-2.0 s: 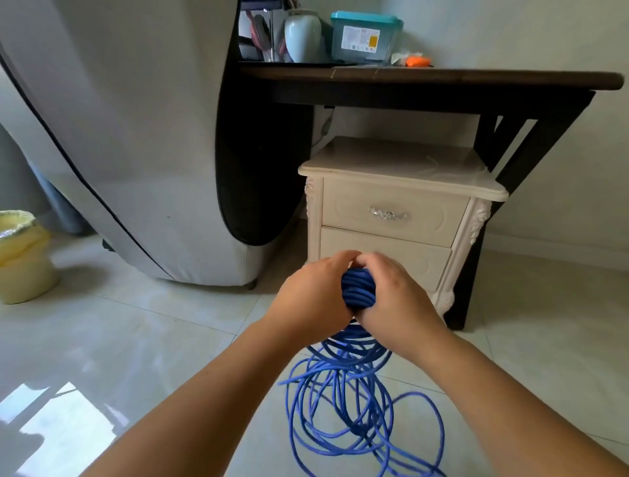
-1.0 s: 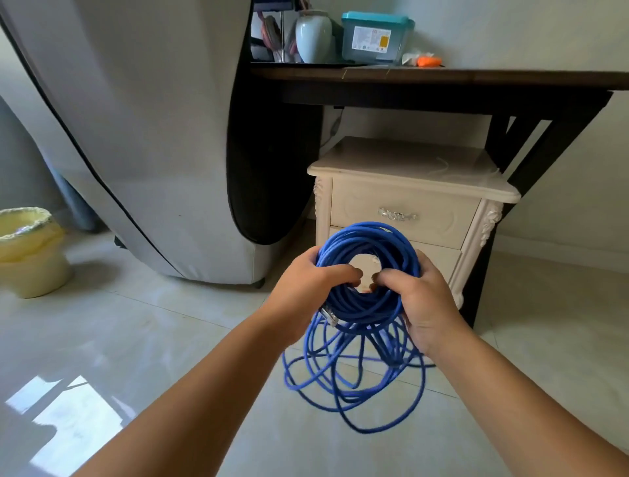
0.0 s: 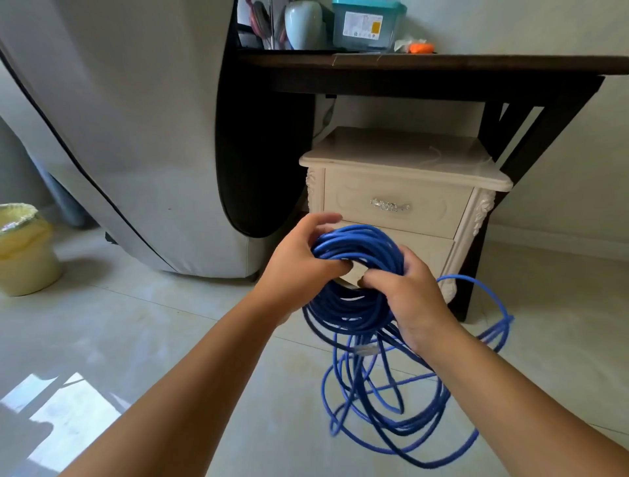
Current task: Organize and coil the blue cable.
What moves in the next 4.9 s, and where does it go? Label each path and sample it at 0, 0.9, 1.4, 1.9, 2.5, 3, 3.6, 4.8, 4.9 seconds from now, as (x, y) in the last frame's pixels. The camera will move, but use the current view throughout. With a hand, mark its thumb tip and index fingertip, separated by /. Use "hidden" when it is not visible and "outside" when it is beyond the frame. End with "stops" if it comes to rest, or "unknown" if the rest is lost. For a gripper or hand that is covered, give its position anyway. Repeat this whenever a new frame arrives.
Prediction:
blue ethernet cable: (362, 315) (417, 283) (413, 275) (476, 241) (403, 271) (396, 282) (361, 325) (336, 302) (339, 303)
left hand: (354, 258)/(343, 217) (365, 301)/(352, 292) (390, 314)/(378, 289) (268, 283)/(272, 278) (338, 258)/(332, 272) (366, 304)/(374, 300) (345, 222)/(346, 234) (325, 253)/(325, 242) (328, 254)/(330, 242)
right hand: (362, 273)/(366, 255) (438, 239)/(445, 234) (426, 243)/(436, 240) (505, 223)/(502, 206) (420, 244)/(422, 231) (402, 261)/(394, 249) (380, 292)/(379, 285) (345, 267)/(339, 254) (349, 267)/(342, 254)

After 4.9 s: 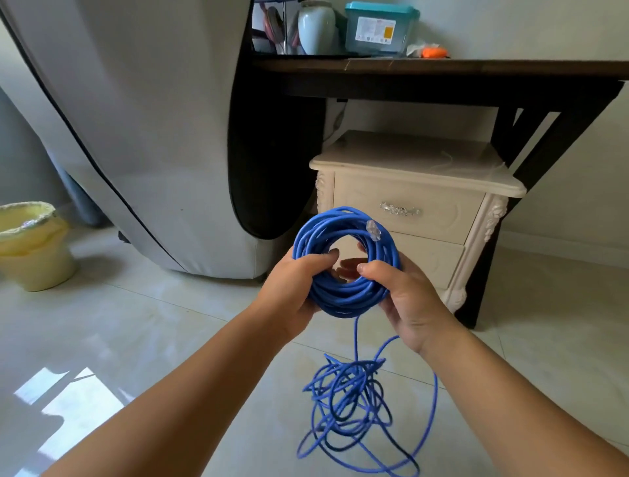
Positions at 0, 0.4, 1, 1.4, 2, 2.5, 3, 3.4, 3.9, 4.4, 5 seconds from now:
blue ethernet cable: (348, 307) (361, 336) (357, 309) (342, 312) (364, 319) (362, 287) (358, 313) (374, 317) (360, 323) (353, 316) (367, 321)
left hand: (337, 258)/(339, 246) (346, 316)/(358, 224) (328, 281)/(345, 255) (320, 254)/(332, 223) (357, 275)/(343, 235) (349, 279)/(353, 248) (351, 265)/(344, 242) (366, 299)/(350, 225) (345, 276)/(346, 253) (330, 270)/(326, 257) (360, 273)/(353, 260)
right hand: (358, 271)/(351, 258) (348, 310)/(356, 281) (341, 330)/(355, 257) (330, 306)/(361, 228) (368, 277)/(373, 249) (349, 304)/(368, 235) (351, 287)/(367, 256) (381, 283)/(381, 250) (352, 307)/(368, 242) (406, 287)/(382, 223) (369, 282)/(371, 274)

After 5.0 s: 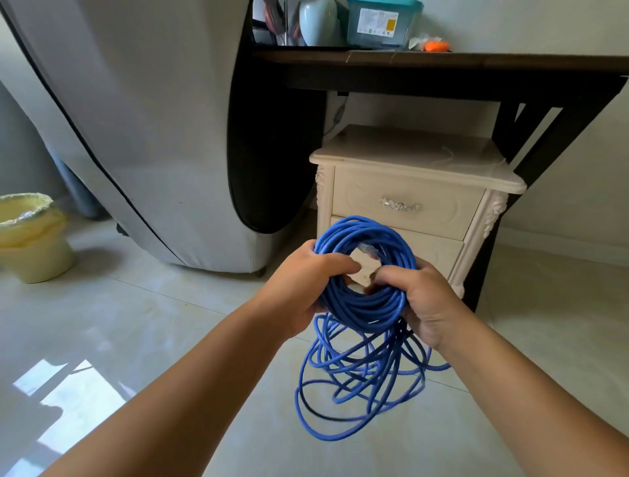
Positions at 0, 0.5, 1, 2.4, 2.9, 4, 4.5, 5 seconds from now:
blue ethernet cable: (366, 315) (412, 277) (430, 281) (423, 270) (429, 269) (433, 274) (399, 278) (351, 308)
left hand: (360, 267)/(353, 254) (387, 354)/(389, 282) (353, 297)/(362, 287) (366, 264)/(376, 270) (336, 267)/(340, 263) (392, 295)/(401, 302) (391, 241)/(391, 213) (362, 275)/(364, 249)
right hand: (368, 276)/(370, 268) (424, 250)/(430, 243) (452, 250)/(461, 249) (454, 244)/(435, 233) (475, 244)/(455, 227) (468, 230)/(452, 219) (425, 268)/(423, 261) (384, 290)/(385, 275)

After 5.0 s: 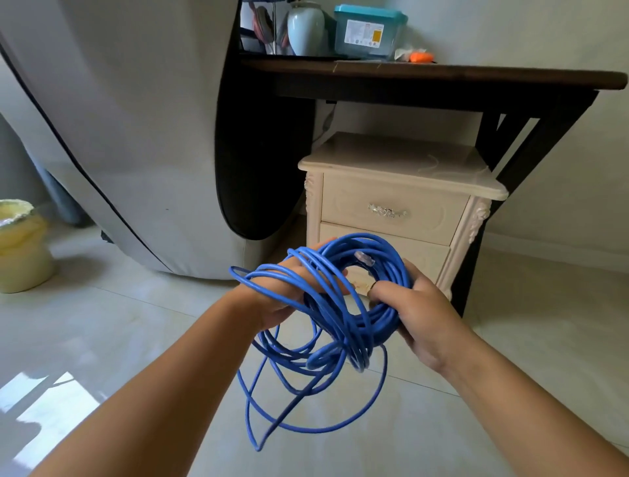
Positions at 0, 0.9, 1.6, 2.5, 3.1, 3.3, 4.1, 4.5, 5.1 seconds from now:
blue ethernet cable: (339, 315) (338, 334) (389, 314) (328, 293) (338, 303) (329, 300) (336, 301) (342, 314) (343, 328)
left hand: (350, 282)/(352, 256) (331, 304)/(337, 289) (357, 307)/(395, 266) (312, 257)/(316, 228) (321, 265)/(322, 237) (313, 264)/(309, 244) (334, 276)/(330, 230) (333, 292)/(341, 243) (337, 297)/(349, 260)
right hand: (372, 297)/(372, 281) (367, 303)/(356, 259) (420, 300)/(412, 282) (342, 295)/(347, 245) (347, 261)/(377, 201) (363, 244)/(375, 221) (352, 256)/(385, 233) (344, 284)/(346, 253) (334, 308)/(345, 254)

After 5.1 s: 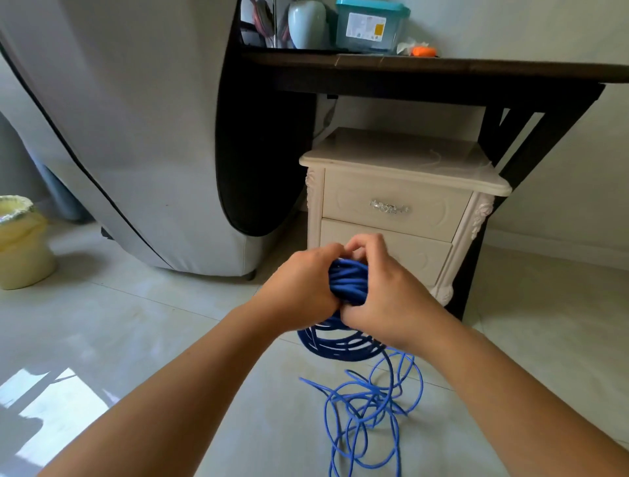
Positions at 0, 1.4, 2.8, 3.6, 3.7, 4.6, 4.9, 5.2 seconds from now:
blue ethernet cable: (346, 325) (350, 309) (348, 298) (355, 298) (352, 306) (331, 266) (329, 270) (354, 282)
left hand: (339, 293)/(351, 256) (333, 267)/(340, 235) (334, 256)/(330, 223) (339, 283)/(336, 213) (338, 300)/(356, 226) (312, 244)/(307, 230) (315, 246)/(312, 228) (351, 256)/(347, 247)
right hand: (337, 305)/(348, 250) (341, 294)/(358, 232) (353, 289)/(361, 230) (364, 279)/(362, 245) (359, 293)/(346, 254) (342, 289)/(349, 217) (336, 274)/(364, 213) (367, 262)/(370, 241)

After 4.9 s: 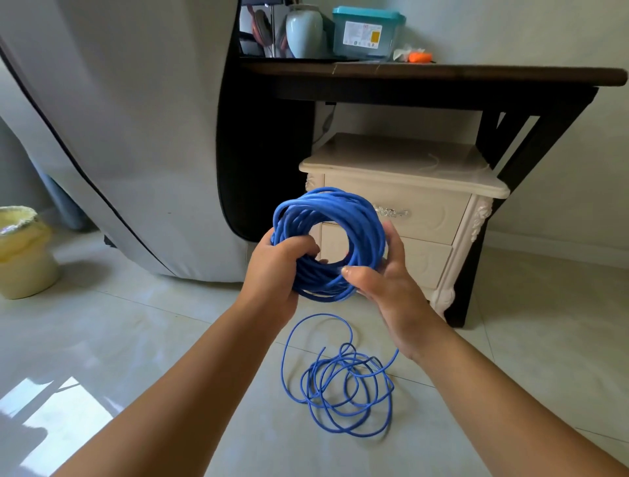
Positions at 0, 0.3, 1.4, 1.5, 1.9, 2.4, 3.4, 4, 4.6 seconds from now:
blue ethernet cable: (329, 275) (354, 287) (326, 277) (330, 274) (354, 289) (350, 325) (320, 287) (352, 294) (347, 321)
left hand: (315, 252)/(312, 235) (350, 262)/(347, 252) (309, 252)/(304, 228) (316, 253)/(310, 232) (349, 278)/(344, 245) (346, 292)/(355, 238) (305, 244)/(301, 210) (349, 270)/(339, 239) (335, 286)/(344, 264)
right hand: (336, 279)/(363, 219) (367, 267)/(369, 246) (327, 286)/(351, 242) (323, 280)/(353, 239) (362, 264)/(379, 228) (348, 298)/(347, 239) (331, 315)/(327, 249) (360, 266)/(362, 250) (345, 309)/(354, 237)

